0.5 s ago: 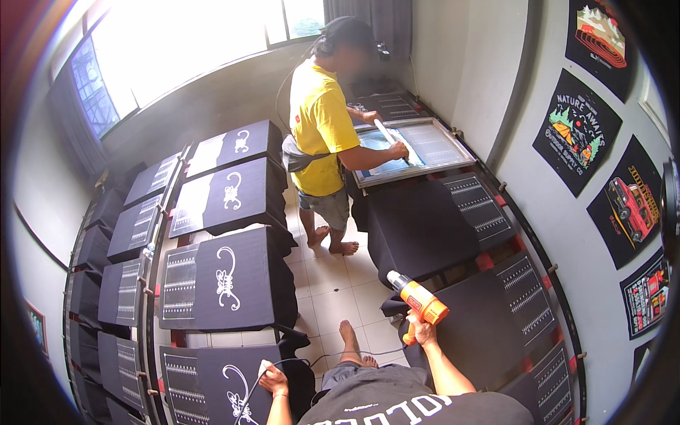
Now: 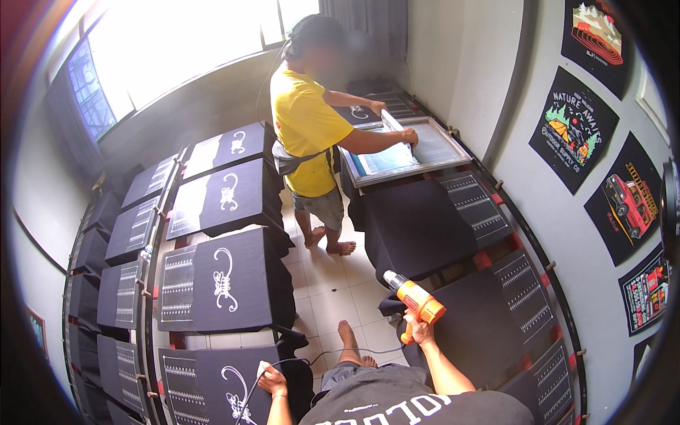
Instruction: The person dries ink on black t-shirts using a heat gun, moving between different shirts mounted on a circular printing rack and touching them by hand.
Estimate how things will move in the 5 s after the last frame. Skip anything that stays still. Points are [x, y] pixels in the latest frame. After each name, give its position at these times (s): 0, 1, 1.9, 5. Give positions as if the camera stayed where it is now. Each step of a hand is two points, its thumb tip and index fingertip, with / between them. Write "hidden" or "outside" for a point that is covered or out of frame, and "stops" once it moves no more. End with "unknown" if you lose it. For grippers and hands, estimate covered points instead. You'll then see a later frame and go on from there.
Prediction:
orange heat gun with black cord: [415, 300] [399, 302] [252, 231] hidden
left hand: [264, 363]/[268, 367] [271, 358]/[283, 362] [246, 272]/[250, 259] unknown
right hand: [407, 318]/[409, 311] [391, 323]/[390, 316] [254, 258]/[250, 254] [284, 148]/[287, 157]

